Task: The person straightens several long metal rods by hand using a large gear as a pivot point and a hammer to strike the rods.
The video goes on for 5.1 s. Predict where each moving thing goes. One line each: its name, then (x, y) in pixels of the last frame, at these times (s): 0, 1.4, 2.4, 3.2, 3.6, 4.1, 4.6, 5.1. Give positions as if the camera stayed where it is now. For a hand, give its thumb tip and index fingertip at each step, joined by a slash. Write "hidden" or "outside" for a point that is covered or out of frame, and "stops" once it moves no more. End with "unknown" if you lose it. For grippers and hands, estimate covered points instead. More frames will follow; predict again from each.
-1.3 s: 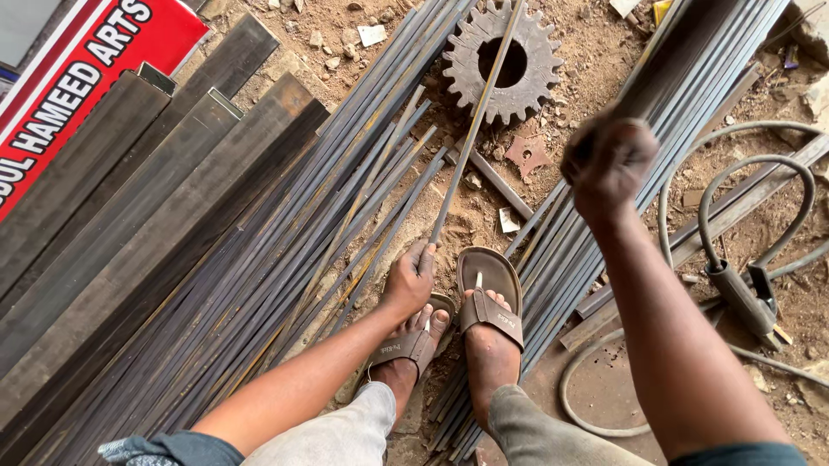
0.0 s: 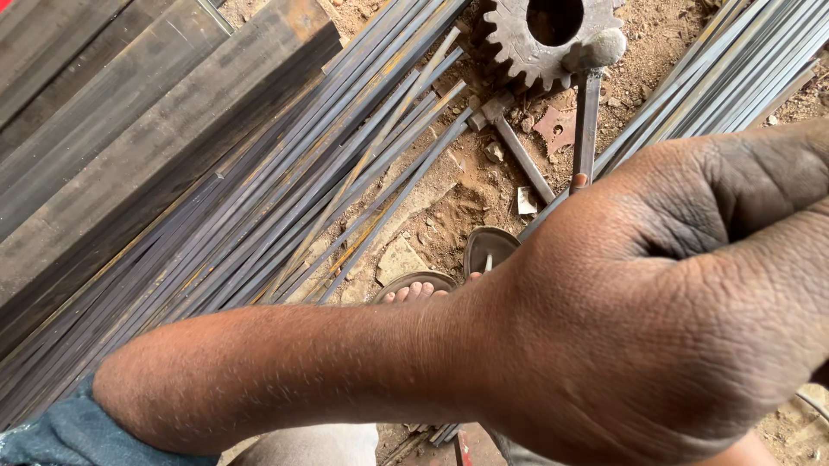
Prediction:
metal-handled hammer: (588, 110) (599, 129) (662, 269) (669, 281) (675, 279) (661, 274) (666, 260) (671, 243)
long thin metal rod: hidden hidden (613, 195) (602, 43) (635, 96) (813, 165) outside outside
left hand: outside (449, 307)/(425, 285) (496, 281)/(486, 271) (466, 112)/(459, 101) (469, 219)/(456, 214) (695, 345)/(667, 336) outside outside
right hand: (577, 211)/(566, 234) (585, 188)/(575, 231) (633, 317)/(621, 343) (631, 331)/(619, 354) (631, 329)/(617, 347) (617, 323)/(609, 346) (601, 326)/(593, 325) (584, 321)/(581, 330)

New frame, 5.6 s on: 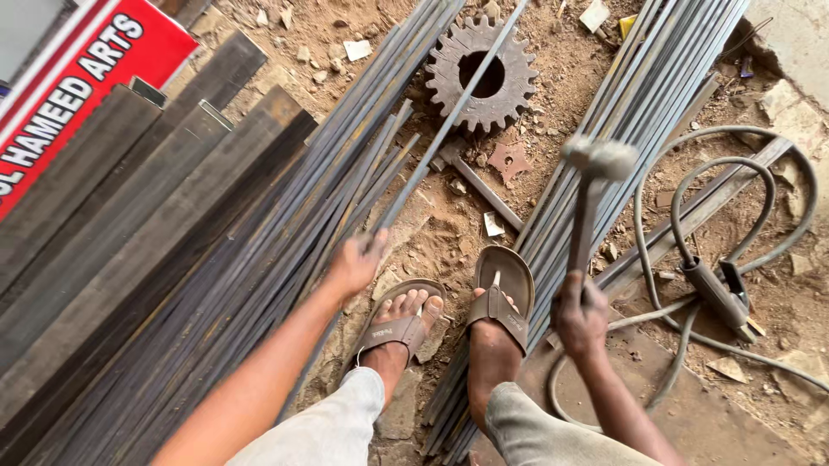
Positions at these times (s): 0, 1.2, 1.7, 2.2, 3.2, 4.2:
metal-handled hammer: (587, 214) (515, 96) (525, 135) (495, 139) (512, 105) (513, 147)
long thin metal rod: (443, 132) (441, 154) (544, 118) (494, 131) (455, 141) hidden
left hand: (387, 231)/(380, 257) (405, 237)/(398, 272) (529, 215)/(512, 273) (547, 122)/(613, 152) (427, 221)/(426, 249) (536, 187)/(564, 203)
right hand: (574, 278)/(563, 304) (527, 158)/(525, 190) (544, 216)/(536, 238) (540, 223)/(533, 248) (538, 148)/(523, 160) (513, 197)/(513, 227)

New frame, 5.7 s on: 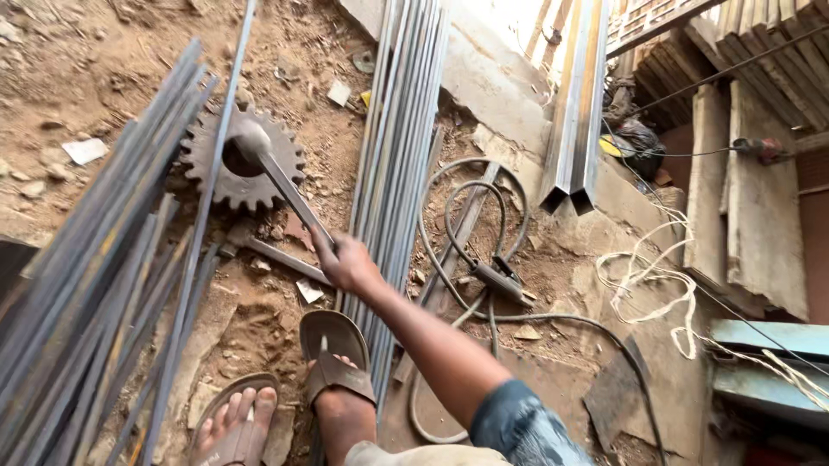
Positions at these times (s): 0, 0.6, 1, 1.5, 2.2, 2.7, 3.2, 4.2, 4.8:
metal-handled hammer: (282, 184) (295, 210) (259, 197) (258, 220) (269, 243) (287, 168) (268, 202) (243, 239) (251, 235)
long thin metal rod: (205, 207) (259, 202) (173, 136) (145, 129) (172, 226) (184, 294) (181, 309) (169, 176) (169, 235)
left hand: (266, 427)/(266, 392) (272, 333)/(296, 340) (182, 181)/(261, 265) (155, 190)/(237, 219) (153, 413)/(160, 408) (229, 420)/(208, 414) (232, 422)/(212, 416) (180, 273)/(253, 282) (154, 375)/(181, 371)
right hand: (318, 236)/(321, 261) (331, 294)/(337, 302) (316, 317)/(325, 330) (314, 312)/(325, 331) (288, 286)/(301, 314) (296, 245)/(301, 267) (285, 262)/(289, 288) outside/(173, 450) (269, 287)/(285, 306)

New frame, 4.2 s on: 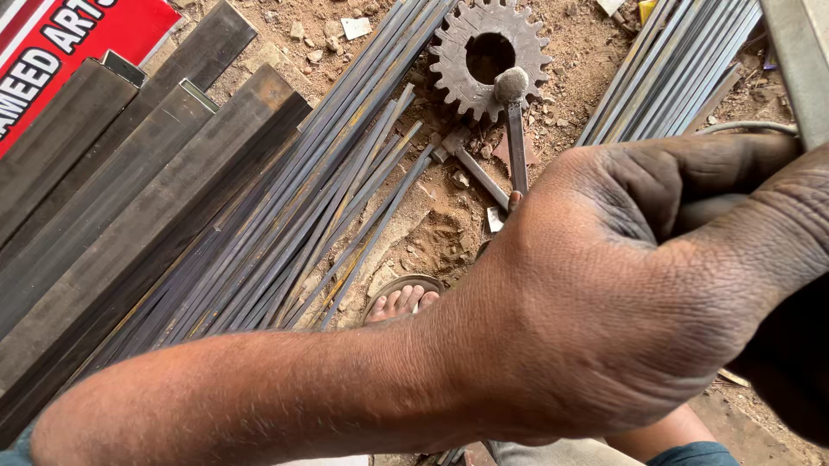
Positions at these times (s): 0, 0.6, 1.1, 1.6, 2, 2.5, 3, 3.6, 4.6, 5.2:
metal-handled hammer: (516, 136) (526, 135) (589, 79) (511, 78) (514, 157) (492, 154) (505, 142) (503, 156) (643, 84) (589, 74)
long thin metal rod: (800, 65) (502, 116) (403, 177) (401, 190) (441, 148) (511, 116) (428, 159) (406, 170) (409, 186) (411, 183)
left hand: (757, 238)/(796, 278) (446, 254)/(456, 256) (432, 306)/(417, 296) (437, 299)/(416, 282) (372, 301)/(372, 305) (537, 227)/(589, 259) (530, 221)/(607, 237) (432, 301)/(414, 283) (440, 293)/(421, 279) (440, 293)/(421, 278)
right hand: (378, 346)/(395, 296) (521, 197)/(522, 221) (570, 173)/(550, 199) (527, 142)/(525, 179) (514, 216)/(509, 247) (434, 317)/(417, 301) (385, 318)/(410, 284) (501, 210)/(505, 245) (623, 158)/(589, 178) (583, 132)/(574, 166)

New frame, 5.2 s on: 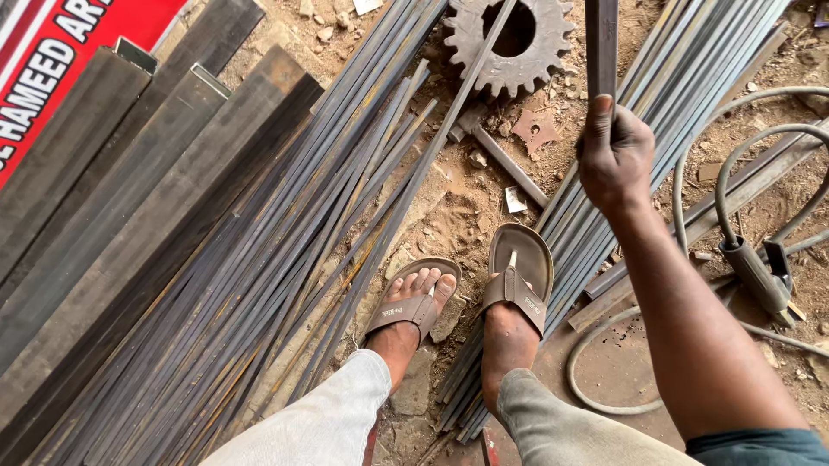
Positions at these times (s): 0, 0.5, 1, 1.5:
metal-handled hammer: (601, 45) (547, 101) (493, 177) (455, 114)
long thin metal rod: (421, 171) (419, 136) (493, 54) outside
left hand: (452, 282)/(434, 267) (434, 277)/(415, 261) (446, 196)/(448, 184) outside
right hand: (595, 109)/(588, 146) (546, 174)/(535, 198) (501, 231)/(505, 257) (484, 253)/(494, 241)

